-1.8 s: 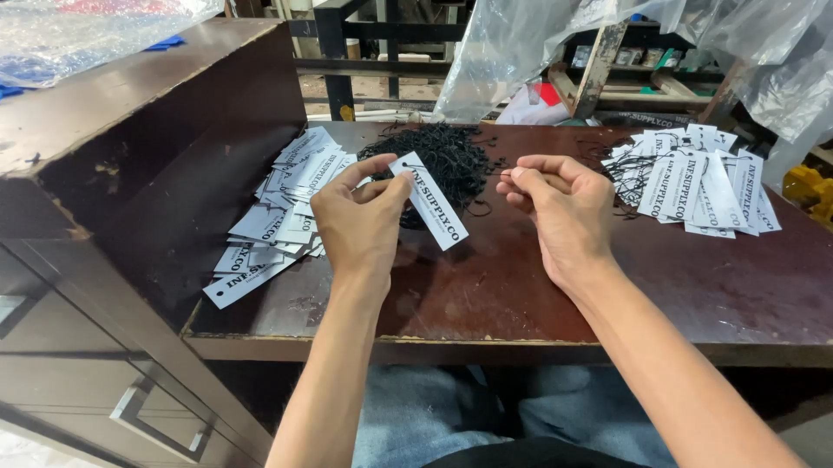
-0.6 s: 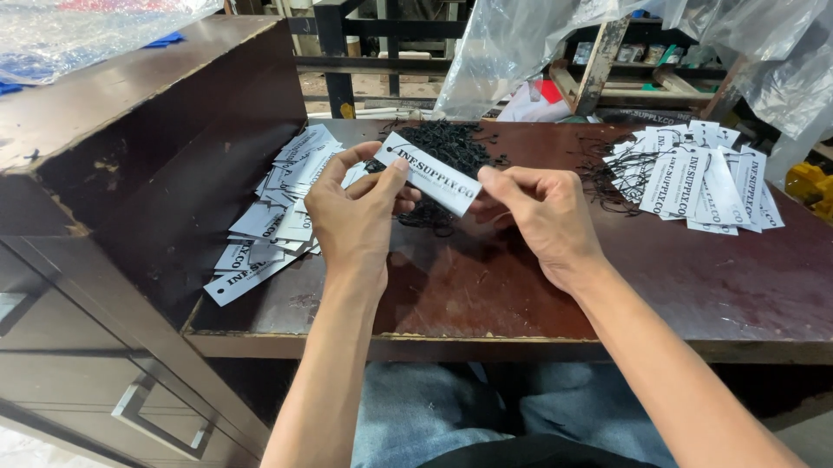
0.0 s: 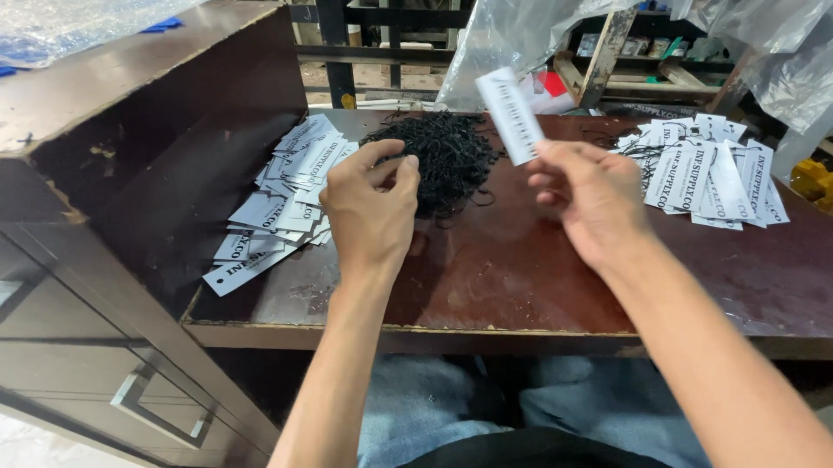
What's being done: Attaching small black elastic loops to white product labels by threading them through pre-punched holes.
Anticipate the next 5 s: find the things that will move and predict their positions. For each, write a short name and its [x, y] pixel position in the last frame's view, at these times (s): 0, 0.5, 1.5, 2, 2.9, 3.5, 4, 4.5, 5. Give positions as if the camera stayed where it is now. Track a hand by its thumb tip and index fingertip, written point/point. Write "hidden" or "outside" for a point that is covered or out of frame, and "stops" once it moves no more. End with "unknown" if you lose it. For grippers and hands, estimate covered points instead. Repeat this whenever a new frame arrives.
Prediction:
white product label: [510, 116] [644, 143] [619, 158] stops
black elastic loop: [482, 198] [482, 198] [482, 198] [482, 198] [473, 206] [459, 193] [448, 193] [440, 182] [448, 175]
left hand: [408, 159]/[401, 143] [362, 181]/[347, 172] [351, 184]/[344, 178] [356, 173]/[360, 171] [429, 194]/[433, 190] [444, 200]/[446, 183] [435, 207]/[446, 192] [443, 210]/[443, 186] [444, 178]/[442, 198]
right hand: [536, 147]/[537, 150] [656, 168]/[656, 160] [539, 185]/[539, 180] [493, 199]/[492, 198] [479, 205]/[474, 204] [482, 187]/[464, 186] [451, 186]/[454, 179] [445, 178]/[448, 168] [457, 167]/[461, 156]

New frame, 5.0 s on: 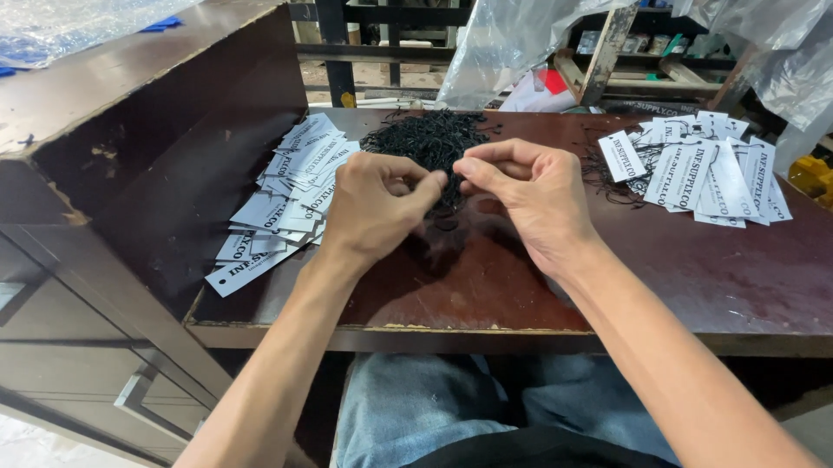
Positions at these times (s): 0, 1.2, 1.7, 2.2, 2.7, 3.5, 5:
black elastic loop: [450, 174] [474, 155] [486, 184] [489, 204] [478, 211] stops
left hand: [446, 177]/[444, 197] [477, 143]/[473, 170] [432, 139]/[414, 161] [377, 120]/[378, 143] [469, 179]/[474, 176] [395, 144]/[397, 131] [324, 181]/[325, 163]
right hand: [459, 166]/[463, 155] [469, 153]/[474, 142] [495, 184]/[495, 171] [503, 213]/[505, 208] [474, 181]/[466, 177] [495, 171]/[489, 177] [493, 178]/[492, 179]

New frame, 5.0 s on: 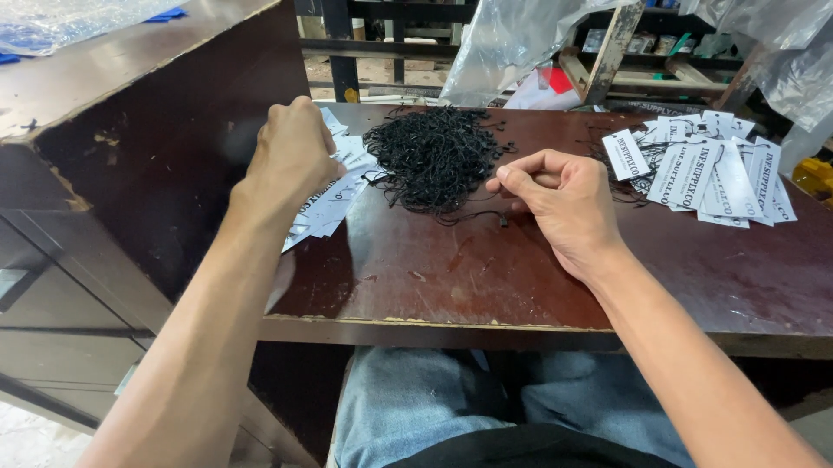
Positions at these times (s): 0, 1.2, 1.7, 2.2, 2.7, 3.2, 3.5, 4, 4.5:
white product label: hidden [363, 155] [458, 197] [475, 207] [465, 217] [461, 210] [462, 208] [466, 213] [458, 209]
left hand: [327, 174]/[327, 156] [389, 178]/[368, 128] [496, 191]/[478, 168] [507, 201]/[496, 169] [492, 212]/[488, 180] [481, 202]/[492, 176] [486, 204]/[492, 172] [494, 204]/[494, 174] [477, 187]/[490, 175]
right hand: [496, 174]/[495, 175] [498, 171]/[496, 171] [484, 179]/[492, 172] [479, 185]/[490, 162] [476, 189]/[483, 171] [477, 188]/[489, 168] [483, 189]/[489, 176] [481, 190]/[488, 169] [477, 188]/[487, 170]

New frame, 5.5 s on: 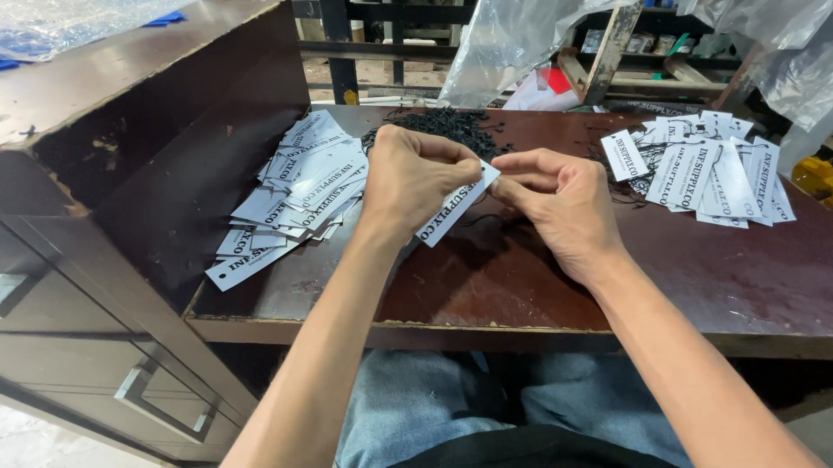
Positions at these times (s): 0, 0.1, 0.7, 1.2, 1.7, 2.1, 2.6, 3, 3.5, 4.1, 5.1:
white product label: [457, 204] [457, 199] [463, 177] [471, 174] [473, 169] [476, 166] [481, 160] [494, 152] [531, 135] [709, 150] [705, 150]
left hand: [473, 167]/[480, 163] [470, 162]/[475, 155] [453, 146]/[463, 135] [445, 149]/[457, 138] [381, 146]/[394, 132] [343, 149]/[350, 142] [326, 157]/[331, 146] [316, 156]/[321, 145] [338, 156]/[342, 140] [341, 159]/[357, 164] [389, 189]/[404, 179]
right hand: [475, 182]/[487, 165] [474, 182]/[486, 168] [474, 171]/[470, 193] [477, 197]/[480, 197] [479, 192]/[481, 193] [483, 190]/[484, 188] [486, 185]/[490, 186] [499, 179]/[498, 176] [527, 160]/[531, 159] [707, 153]/[713, 166] [480, 192]/[479, 190]

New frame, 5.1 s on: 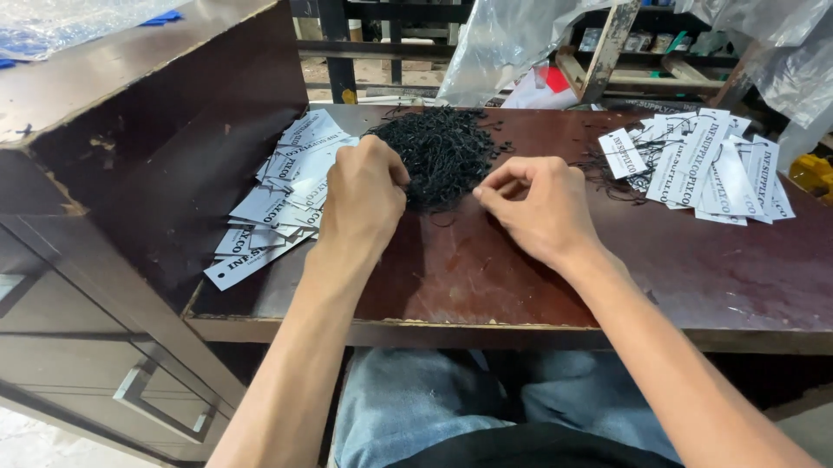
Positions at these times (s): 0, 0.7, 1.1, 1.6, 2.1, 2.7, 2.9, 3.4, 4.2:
left hand: [388, 189]/[403, 179] [478, 171]/[494, 166] [430, 171]/[443, 157] [409, 170]/[422, 158] [404, 172]/[419, 160] [404, 167]/[411, 151] [392, 161]/[395, 147] [427, 181]/[436, 168] [435, 206]/[443, 191]
right hand: [479, 192]/[478, 190] [487, 181]/[482, 180] [488, 196]/[491, 194] [477, 208]/[483, 213] [483, 196]/[489, 190] [490, 185]/[490, 174] [488, 187]/[495, 167] [479, 183]/[478, 172] [484, 175]/[488, 166]

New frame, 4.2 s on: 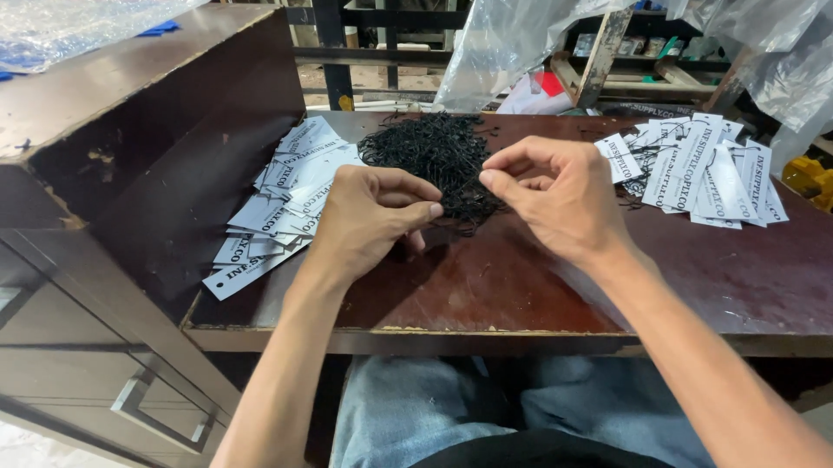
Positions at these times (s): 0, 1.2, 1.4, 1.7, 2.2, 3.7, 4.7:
black elastic loop: [474, 195] [463, 235] [450, 227] [441, 231] stops
left hand: [432, 214]/[440, 199] [413, 218]/[415, 212] [446, 229]/[452, 226] [437, 224]/[445, 204] [377, 185]/[388, 168] [356, 211]/[345, 176] [379, 212]/[372, 172]
right hand: [480, 182]/[484, 174] [513, 224]/[509, 216] [455, 229]/[445, 215] [440, 228]/[427, 208] [454, 219]/[448, 211] [459, 226]/[453, 213] [454, 227]/[454, 215]

